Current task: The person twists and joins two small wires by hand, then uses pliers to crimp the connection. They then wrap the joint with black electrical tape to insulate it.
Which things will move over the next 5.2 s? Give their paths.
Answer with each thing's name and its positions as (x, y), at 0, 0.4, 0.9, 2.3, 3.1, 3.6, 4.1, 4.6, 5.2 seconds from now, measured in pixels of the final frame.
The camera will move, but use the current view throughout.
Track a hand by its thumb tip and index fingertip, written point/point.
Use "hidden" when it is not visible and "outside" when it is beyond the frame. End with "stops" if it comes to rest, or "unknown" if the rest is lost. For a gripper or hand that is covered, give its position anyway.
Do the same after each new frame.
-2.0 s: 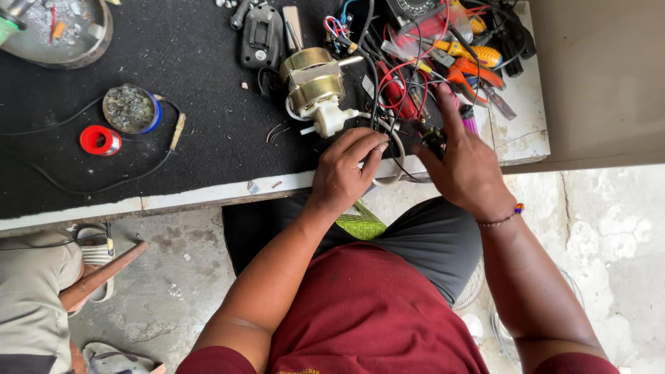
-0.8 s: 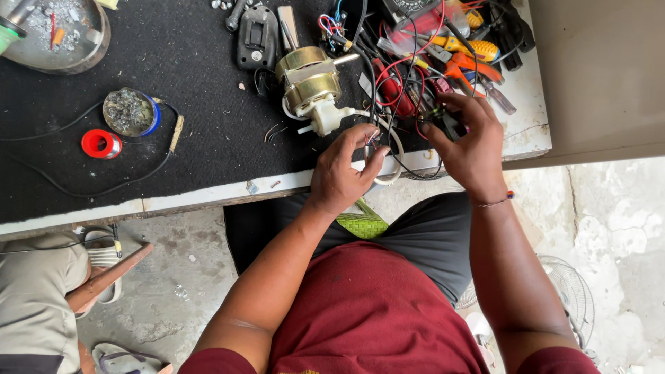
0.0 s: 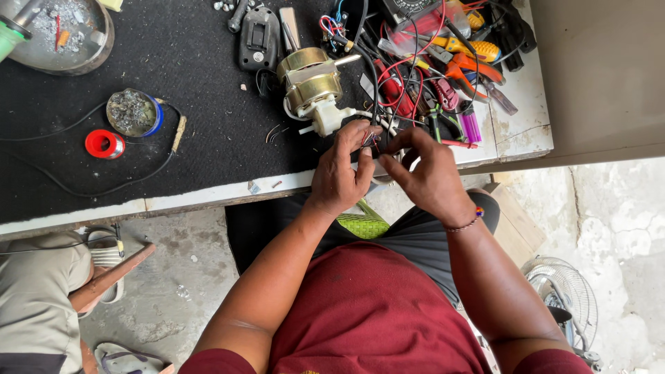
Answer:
left hand: (366, 149)/(369, 119) (371, 150)/(370, 118) (374, 144)/(374, 131) (378, 150)/(372, 148) (378, 149)/(374, 147) (379, 151)/(373, 146) (372, 141)/(385, 125) (377, 142)/(383, 135) (378, 140)/(381, 134)
right hand: (383, 160)/(390, 147) (388, 145)/(391, 136) (399, 142)/(400, 133) (393, 151)/(393, 145) (386, 146)/(384, 137) (390, 144)/(391, 141) (396, 143)/(396, 140) (398, 145)/(395, 140) (399, 147)/(394, 147)

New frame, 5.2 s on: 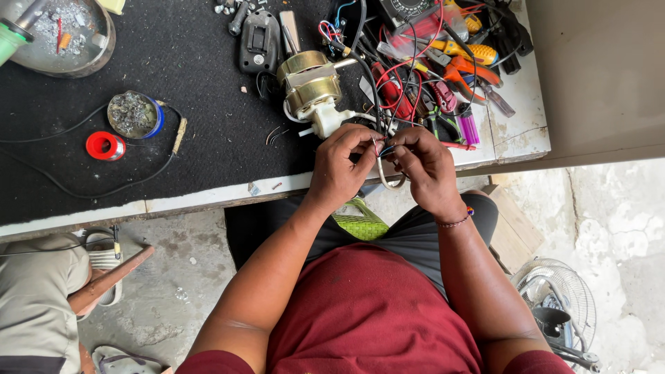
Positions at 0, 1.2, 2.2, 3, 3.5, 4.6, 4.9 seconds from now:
right hand: (399, 148)/(393, 149) (396, 135)/(394, 134) (391, 143)/(395, 136) (392, 149)/(394, 142) (394, 150)/(396, 143) (386, 132)/(388, 116) (384, 136)/(389, 124)

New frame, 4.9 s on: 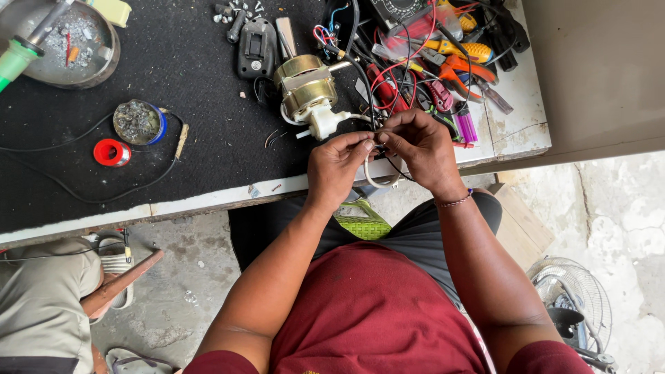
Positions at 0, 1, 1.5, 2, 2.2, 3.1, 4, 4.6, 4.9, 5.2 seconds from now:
left hand: (370, 142)/(371, 134) (375, 147)/(373, 140) (381, 152)/(378, 141) (377, 145)/(377, 133) (376, 147)/(378, 127) (369, 156)/(372, 137) (367, 152)/(376, 147) (378, 153)/(372, 150) (369, 147)/(375, 137) (371, 146)/(374, 138)
right hand: (380, 136)/(385, 124) (380, 147)/(385, 125) (382, 150)/(381, 138) (386, 148)/(386, 140) (380, 148)/(381, 140) (375, 147)/(377, 144) (380, 139)/(381, 136) (380, 141)/(380, 137) stops

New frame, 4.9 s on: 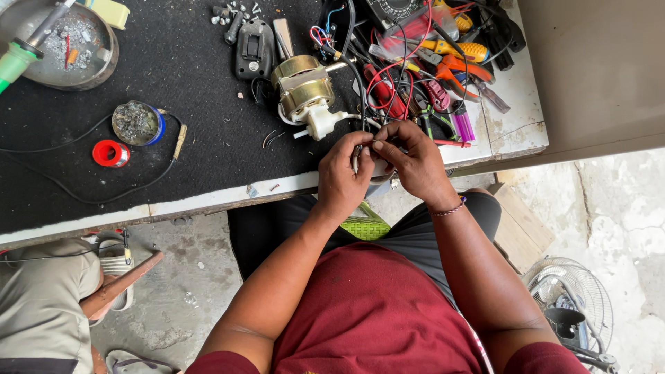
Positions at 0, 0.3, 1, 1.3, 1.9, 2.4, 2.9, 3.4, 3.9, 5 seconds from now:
left hand: (366, 146)/(372, 136) (369, 146)/(371, 138) (364, 144)/(368, 138) (363, 141)/(365, 135) (365, 143)/(363, 135) (363, 141)/(361, 135) (364, 143)/(362, 136) (361, 144)/(361, 137) (363, 146)/(360, 131) (378, 154)/(373, 139)
right hand: (375, 143)/(377, 140) (374, 144)/(376, 139) (375, 145)/(375, 136) (373, 144)/(373, 137) (379, 138)/(374, 130) (379, 152)/(376, 140) (368, 142)/(372, 127) (369, 143)/(370, 125) (369, 147)/(370, 135) (379, 142)/(380, 145)

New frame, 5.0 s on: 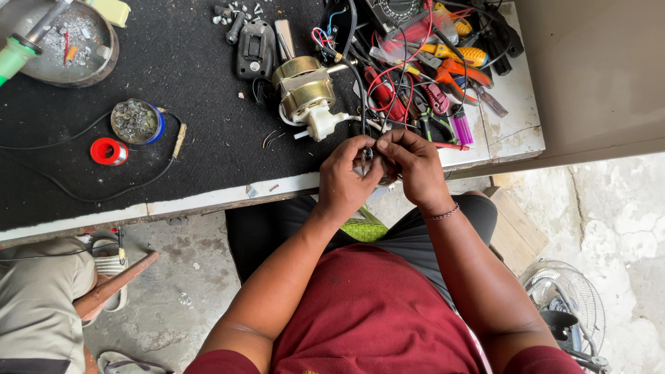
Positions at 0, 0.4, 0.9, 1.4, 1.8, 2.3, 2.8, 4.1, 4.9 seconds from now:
left hand: (378, 156)/(374, 141) (376, 151)/(374, 141) (374, 150)/(374, 140) stops
right hand: (380, 144)/(380, 147) (381, 143)/(380, 146) (383, 145)/(382, 147) (379, 145)/(377, 146) (386, 149)/(386, 136) (381, 141)/(378, 133) (377, 143)/(377, 140) stops

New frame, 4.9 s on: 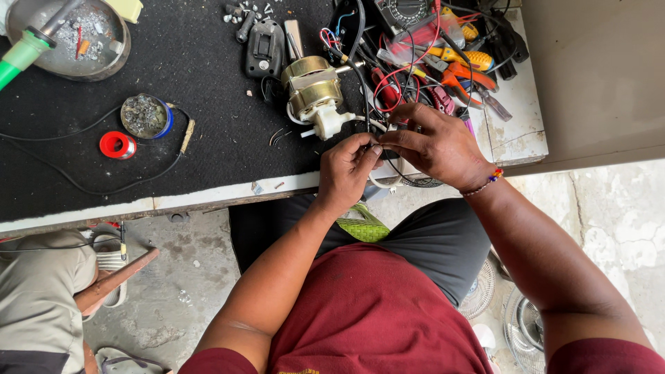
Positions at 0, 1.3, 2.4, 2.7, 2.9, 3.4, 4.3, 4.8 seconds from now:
right hand: (387, 138)/(384, 139) (402, 143)/(393, 127) (395, 136)/(384, 138) (393, 140)/(385, 139) (385, 147)/(385, 145) (394, 147)/(394, 153) (390, 135)/(385, 139) (385, 146)/(388, 141)

